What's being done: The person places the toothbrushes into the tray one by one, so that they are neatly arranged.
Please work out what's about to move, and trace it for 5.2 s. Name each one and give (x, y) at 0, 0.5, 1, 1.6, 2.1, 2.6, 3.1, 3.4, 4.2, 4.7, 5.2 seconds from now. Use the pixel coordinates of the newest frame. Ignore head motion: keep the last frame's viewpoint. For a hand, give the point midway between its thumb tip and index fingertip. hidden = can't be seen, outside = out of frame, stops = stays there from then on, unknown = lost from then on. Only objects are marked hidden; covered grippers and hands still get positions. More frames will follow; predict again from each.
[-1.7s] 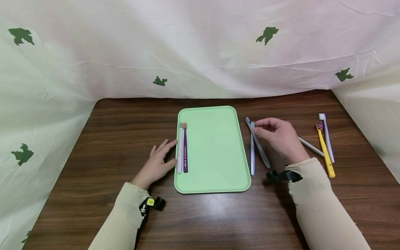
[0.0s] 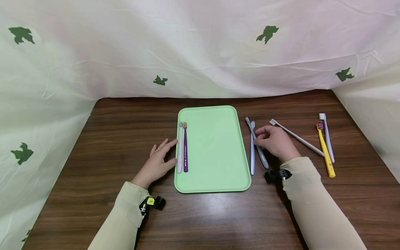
gray toothbrush: (257, 142) (257, 142) (257, 142) (253, 140) (247, 142) (239, 143) (231, 143) (223, 144) (207, 145) (202, 146) (197, 147)
right hand: (259, 139) (260, 139) (260, 139) (256, 138) (249, 138) (242, 139) (233, 139) (225, 140) (208, 141) (203, 142) (197, 143)

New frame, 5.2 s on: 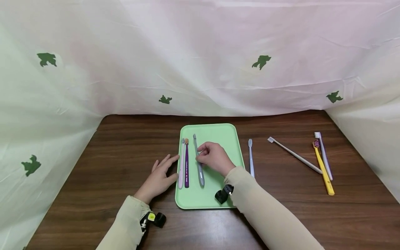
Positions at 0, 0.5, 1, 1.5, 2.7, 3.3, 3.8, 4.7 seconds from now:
gray toothbrush: (199, 160) (194, 162) stops
right hand: (199, 157) (194, 158) (194, 159) (192, 160) (202, 160) (218, 166) (230, 168) (245, 158)

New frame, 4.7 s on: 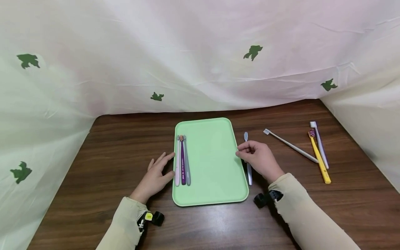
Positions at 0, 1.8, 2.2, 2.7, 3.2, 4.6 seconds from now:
light blue toothbrush: (248, 158) (247, 159) (245, 159) (242, 159) (232, 161) (205, 158)
right hand: (241, 153) (248, 153) (246, 153) (243, 153) (233, 157) (205, 154)

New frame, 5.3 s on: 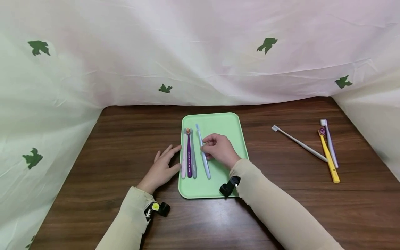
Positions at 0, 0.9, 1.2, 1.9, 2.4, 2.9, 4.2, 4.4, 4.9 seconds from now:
right hand: (204, 147) (200, 149) (200, 148) (199, 149) (203, 150) (209, 152) (244, 158) (251, 161) (264, 168)

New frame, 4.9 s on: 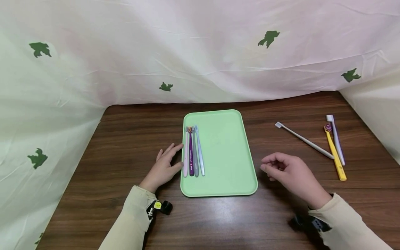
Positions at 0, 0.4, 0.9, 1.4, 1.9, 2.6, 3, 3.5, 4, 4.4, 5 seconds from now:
lavender wide-head toothbrush: (337, 140) (337, 140) (337, 140) (337, 140) (337, 140) (337, 140) (337, 140) (338, 140) (339, 138) (341, 139) (346, 138)
right hand: (267, 167) (276, 164) (289, 163) (313, 153) (323, 146) (351, 142) (352, 143) (349, 145) (349, 146) (351, 147) (361, 144)

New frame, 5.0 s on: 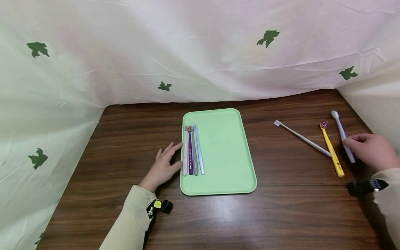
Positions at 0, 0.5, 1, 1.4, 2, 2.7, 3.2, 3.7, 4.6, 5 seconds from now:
lavender wide-head toothbrush: (344, 137) (342, 138) (341, 137) (336, 135) (320, 135) (300, 136) (282, 139) (263, 139) (236, 145) (223, 148)
right hand: (358, 143) (357, 142) (355, 140) (347, 138) (329, 138) (307, 141) (290, 144) (270, 144) (243, 151) (230, 154)

